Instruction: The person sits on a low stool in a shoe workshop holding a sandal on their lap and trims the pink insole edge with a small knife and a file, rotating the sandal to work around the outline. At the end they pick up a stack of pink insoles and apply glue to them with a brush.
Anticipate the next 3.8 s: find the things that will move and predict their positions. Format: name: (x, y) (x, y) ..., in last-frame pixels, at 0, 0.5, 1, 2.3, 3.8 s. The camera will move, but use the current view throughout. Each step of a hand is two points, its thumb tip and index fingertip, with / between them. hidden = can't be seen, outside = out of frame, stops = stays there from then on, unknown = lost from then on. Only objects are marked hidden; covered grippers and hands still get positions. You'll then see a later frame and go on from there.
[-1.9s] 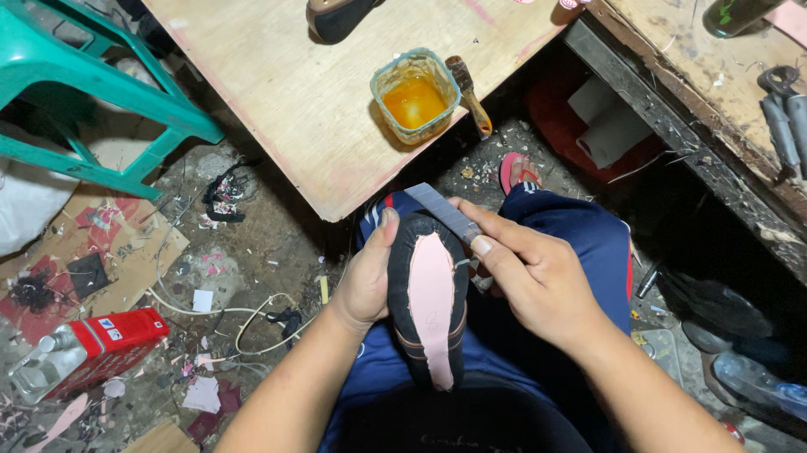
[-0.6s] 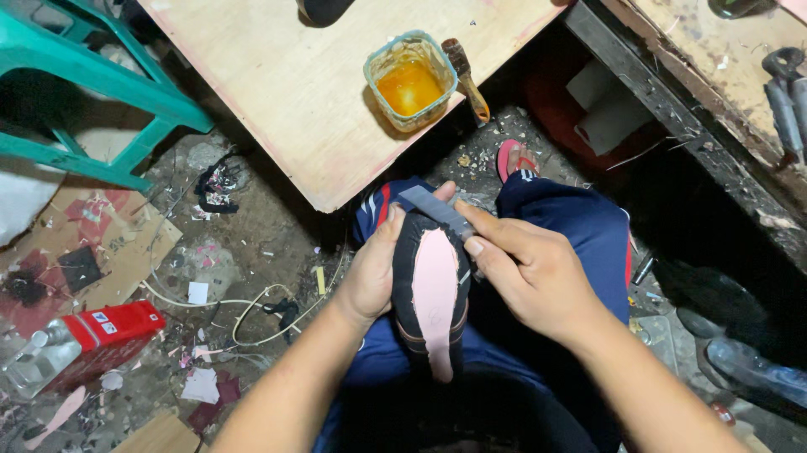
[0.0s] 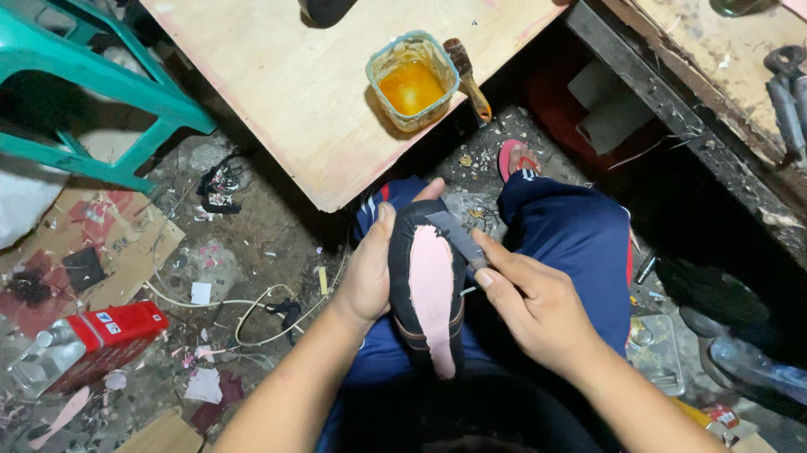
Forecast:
black strap shoe on a wooden last: (427, 289) (421, 284) (383, 252) (397, 261) (374, 267)
red-handled knife: (477, 258) (481, 266) (431, 290) (426, 297) (438, 316)
left hand: (385, 203)/(440, 186) (354, 218)/(418, 188) (352, 271)/(345, 186) (378, 290)/(353, 208) (372, 303)/(333, 222)
right hand: (482, 277)/(477, 235) (494, 313)/(494, 260) (448, 324)/(436, 278) (442, 323)/(426, 281) (458, 344)/(435, 301)

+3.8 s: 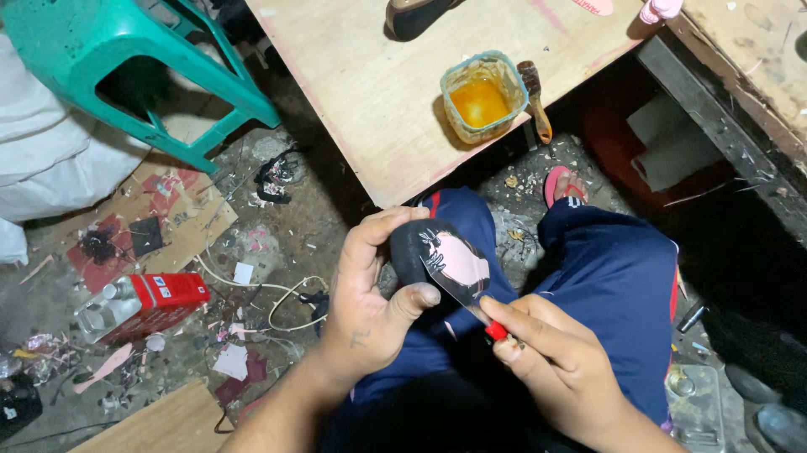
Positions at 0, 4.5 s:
black strap shoe on a wooden last: (438, 262) (501, 242)
left hand: (434, 294)/(403, 216) (458, 297)/(456, 239)
right hand: (501, 350)/(484, 305) (558, 196)/(551, 174)

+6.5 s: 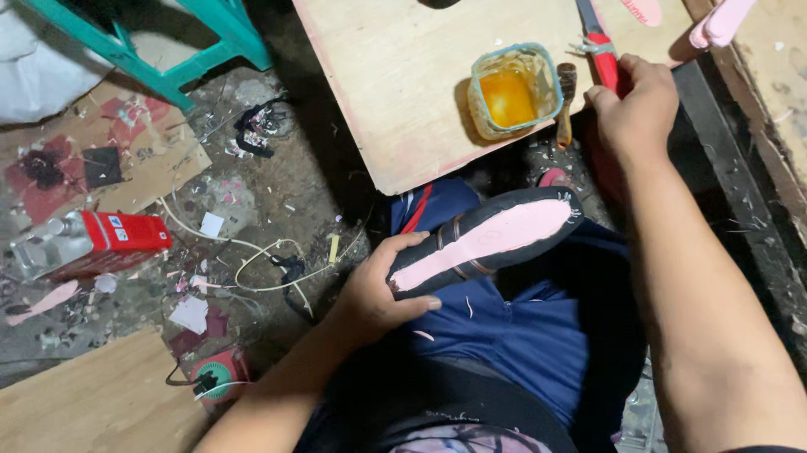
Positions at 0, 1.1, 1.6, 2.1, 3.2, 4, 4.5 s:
black strap shoe on a wooden last: (485, 243) hidden (465, 179) (477, 180) (398, 249) (402, 265) (400, 252)
red-handled knife: (600, 50) hidden hidden hidden (582, 42) stops
left hand: (436, 304)/(420, 235) (448, 261)/(452, 201) (437, 255)/(430, 187) (450, 255)/(435, 192) (408, 276)/(397, 220) (363, 240)/(384, 213) (374, 226)/(366, 191)

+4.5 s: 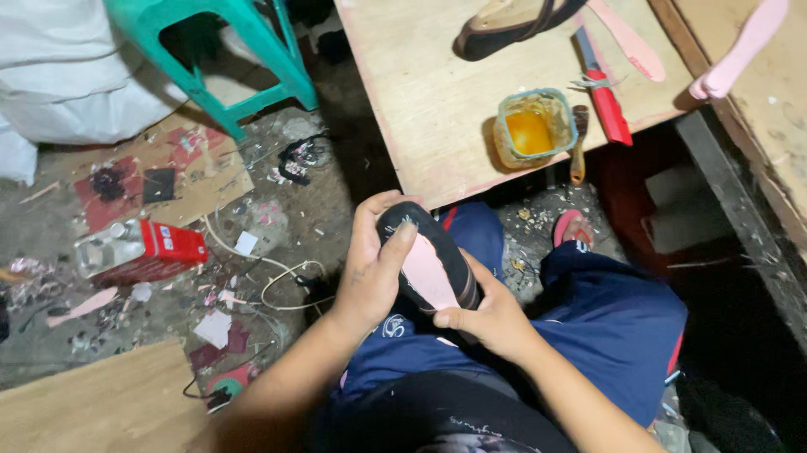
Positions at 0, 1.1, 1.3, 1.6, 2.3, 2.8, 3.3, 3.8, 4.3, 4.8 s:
black strap shoe on a wooden last: (429, 262) (570, 283) (573, 283) (569, 281) (568, 293) (578, 282) (553, 286) (551, 260) (512, 303) (541, 316)
wooden-handled cobbler's hammer: hidden outside (745, 422) (734, 407) (750, 405) outside outside (800, 373) outside outside
left hand: (410, 232)/(404, 203) (549, 315)/(615, 267) (550, 315)/(612, 269) (550, 313)/(611, 271) (545, 321)/(618, 283) (564, 318)/(622, 252) (554, 323)/(575, 240) (563, 300)/(558, 207) (505, 228)/(542, 214) (510, 256)/(572, 307)
right hand: (436, 320)/(448, 250) outside (648, 434)/(640, 424) (624, 417)/(640, 407) (625, 414)/(626, 408) (678, 439)/(691, 426) (684, 423)/(719, 373) (687, 400)/(720, 354) (799, 428)/outside outside

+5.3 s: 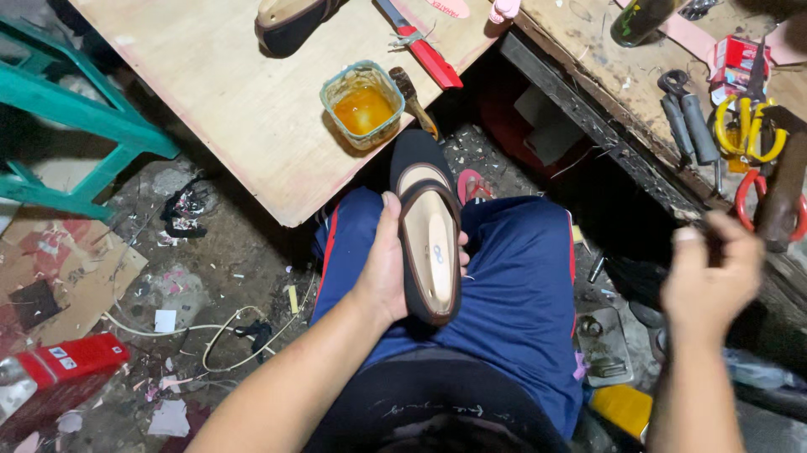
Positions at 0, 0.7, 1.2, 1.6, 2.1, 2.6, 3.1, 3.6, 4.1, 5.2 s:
black strap shoe on a wooden last: (426, 226) (445, 245) (483, 218) (449, 233) (472, 224) (478, 225) (475, 217) (358, 183) (413, 187) hidden
left hand: (381, 195)/(452, 215) (398, 206)/(454, 207) (393, 235)/(419, 237) (363, 233)/(383, 228) (374, 235)/(395, 187) (371, 215)/(399, 192) (343, 193)/(379, 172) (350, 195)/(388, 193) (330, 241)/(347, 199) unknown
right hand: (690, 237)/(704, 224) (445, 325)/(487, 222) (564, 221)/(562, 184) (596, 209)/(532, 190) (576, 202)/(520, 202) (584, 216)/(531, 210) (565, 246)/(579, 184) (351, 220)/(350, 155) (487, 76)/(471, 73) (534, 52)/(547, 64)

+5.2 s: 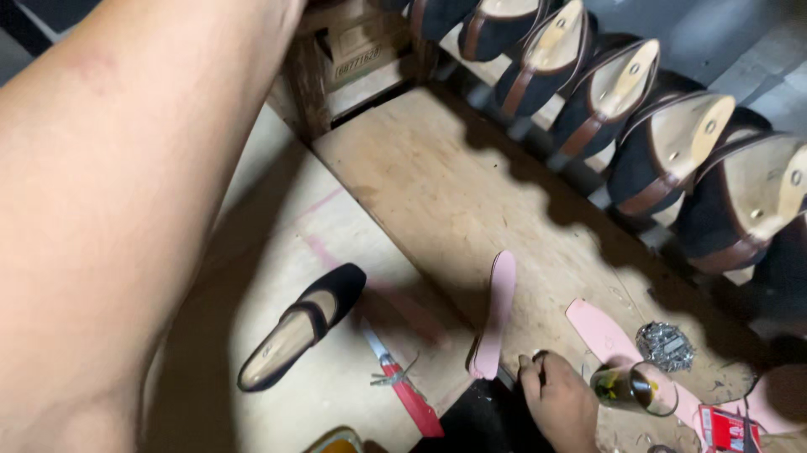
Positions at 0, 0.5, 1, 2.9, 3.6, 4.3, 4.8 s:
black strap shoe on a wooden last: (303, 327) (303, 327) (303, 327) outside outside stops
pink insole with red lettering: (406, 311) (406, 311) (406, 311) hidden outside outside outside
right hand: (524, 360)/(539, 370) (511, 374)/(523, 377) (526, 356)/(542, 367) unknown

